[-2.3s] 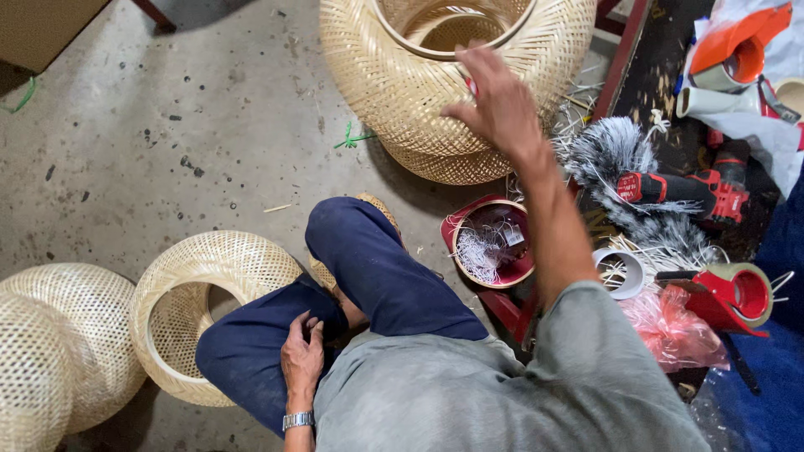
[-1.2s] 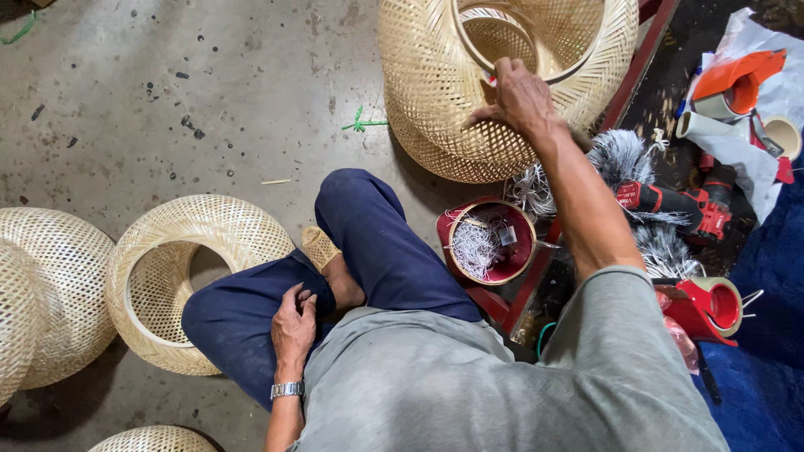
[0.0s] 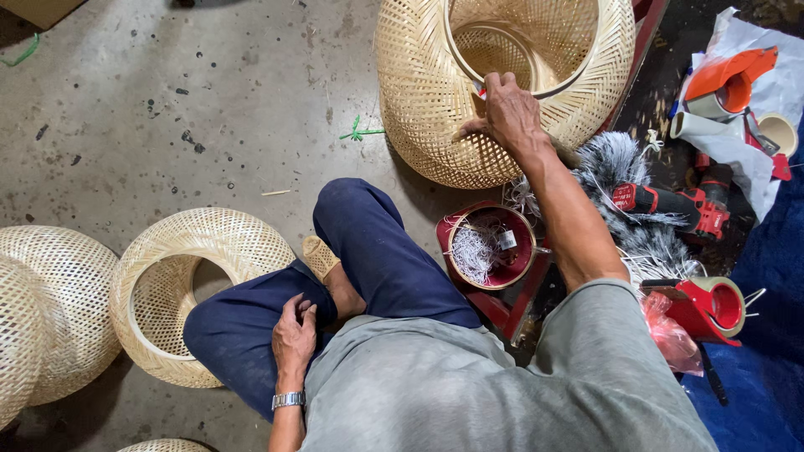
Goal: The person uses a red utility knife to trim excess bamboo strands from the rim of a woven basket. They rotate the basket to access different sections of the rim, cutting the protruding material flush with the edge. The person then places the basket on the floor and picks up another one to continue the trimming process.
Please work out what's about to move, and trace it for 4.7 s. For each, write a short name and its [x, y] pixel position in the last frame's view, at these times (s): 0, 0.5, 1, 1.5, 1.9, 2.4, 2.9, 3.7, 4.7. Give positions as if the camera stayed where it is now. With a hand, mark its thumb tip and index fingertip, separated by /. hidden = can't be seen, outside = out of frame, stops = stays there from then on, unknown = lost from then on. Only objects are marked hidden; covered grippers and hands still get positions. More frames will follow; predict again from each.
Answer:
round woven bamboo basket: [505, 69] [504, 65] [480, 63] stops
round woven bamboo basket: [205, 295] [205, 295] [205, 295] [205, 295] [195, 285] [191, 288] [187, 294] [96, 318] [112, 328]
knife with red-wrapped blade: [510, 113] [492, 103] [395, 258] [395, 248] [392, 236] [392, 232] [384, 234] [281, 267] [304, 237]
left hand: [312, 307]/[299, 295] [311, 306]/[301, 294] [240, 341]/[221, 334] [225, 305]/[219, 305] [240, 260]/[234, 265] [223, 269]/[233, 277] [144, 309]/[163, 316] outside/[52, 385] [173, 344]/[180, 305]
right hand: [455, 135]/[488, 88] [453, 120]/[485, 66] [370, 237]/[359, 224] [374, 226]/[362, 226] [376, 217]/[365, 217] [377, 212]/[366, 212] [363, 221]/[353, 219] [236, 279]/[235, 221] [270, 265]/[261, 184]

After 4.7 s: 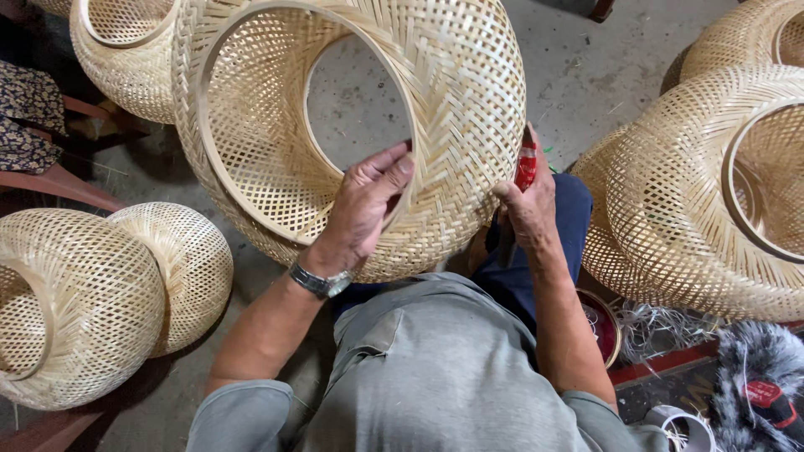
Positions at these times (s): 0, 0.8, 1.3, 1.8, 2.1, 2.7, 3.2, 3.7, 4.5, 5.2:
round woven bamboo basket: [349, 119] [353, 122] [353, 124] [316, 98] [311, 109] [305, 120] [313, 122] [324, 126] stops
knife with red-wrapped blade: [520, 186] [531, 195] [529, 204] [500, 206] [493, 205] [494, 217] [571, 216] [553, 206] [555, 197] [564, 198]
left hand: [405, 165]/[422, 146] [410, 107]/[422, 95] [426, 62]/[419, 50] [406, 75]/[407, 48] [392, 92]/[385, 54] [425, 150]/[400, 90] [440, 159]/[426, 110] [453, 165]/[444, 118] [459, 168]/[453, 129] [464, 177]/[461, 132]
right hand: [492, 181]/[523, 125] [500, 197]/[540, 134] [502, 203]/[542, 139] [470, 213]/[503, 147] [462, 209]/[498, 148] [467, 223]/[498, 161] [580, 202]/[573, 171] [503, 202]/[530, 164] [481, 193]/[514, 160] [495, 194]/[522, 180]

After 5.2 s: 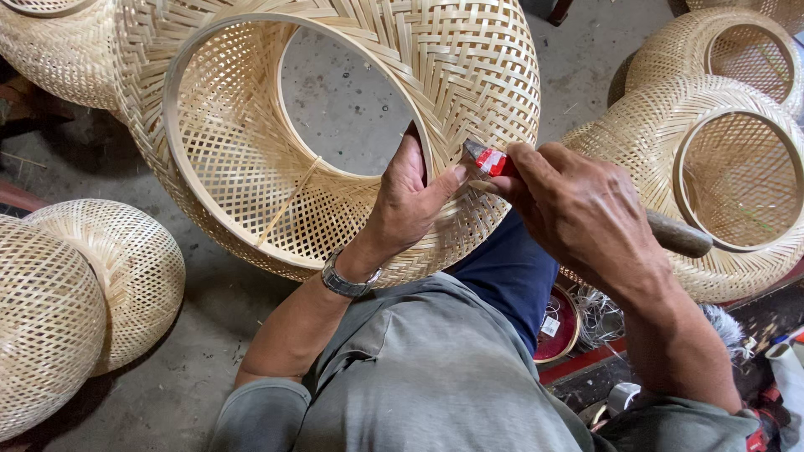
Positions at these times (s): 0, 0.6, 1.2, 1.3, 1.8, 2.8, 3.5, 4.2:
round woven bamboo basket: [327, 119] [323, 115] [309, 113] [309, 114] [311, 111] [292, 117] [316, 115] [327, 123]
knife with red-wrapped blade: [565, 188] [584, 181] [580, 180] [548, 193] [527, 198] [480, 165] [530, 154] [542, 186]
left hand: [461, 169]/[457, 122] [467, 168]/[457, 120] [466, 158]/[452, 116] [462, 158]/[450, 116] [436, 168]/[435, 100] [361, 122]/[411, 84] [430, 149]/[415, 77] [448, 153]/[436, 94]
right hand: [496, 185]/[520, 170] [507, 165]/[526, 168] [504, 169]/[528, 163] [477, 178]/[510, 157] [487, 177]/[500, 125] [485, 172]/[463, 115] [499, 161]/[467, 105] [496, 192]/[481, 134]

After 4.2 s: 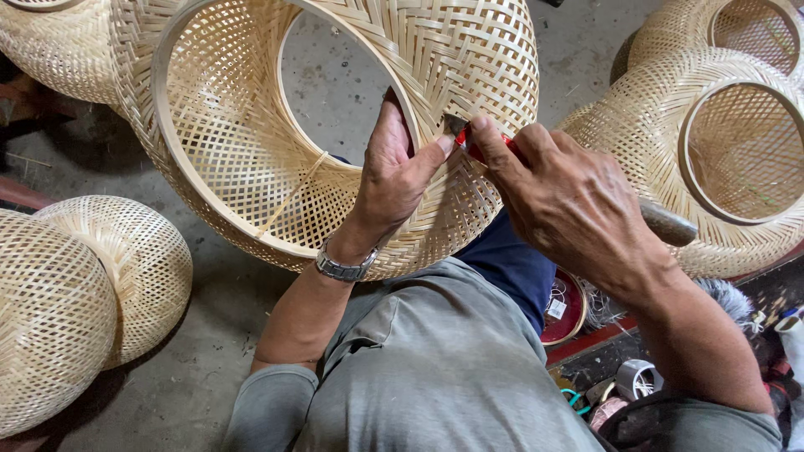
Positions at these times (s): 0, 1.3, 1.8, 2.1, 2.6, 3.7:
round woven bamboo basket: [324, 110] [338, 106] [342, 106] [342, 109] [350, 112] [339, 110]
knife with red-wrapped blade: [546, 169] [574, 163] [593, 139] [572, 147] [589, 179] [540, 193]
left hand: [449, 138]/[436, 78] [463, 145]/[457, 92] [462, 148]/[458, 86] [456, 147]/[450, 85] [466, 157]/[467, 92] [459, 153]/[468, 93]
right hand: [499, 177]/[482, 117] [532, 162]/[490, 120] [538, 138]/[490, 117] [537, 147]/[477, 116] [543, 184]/[512, 130] [515, 193]/[491, 134]

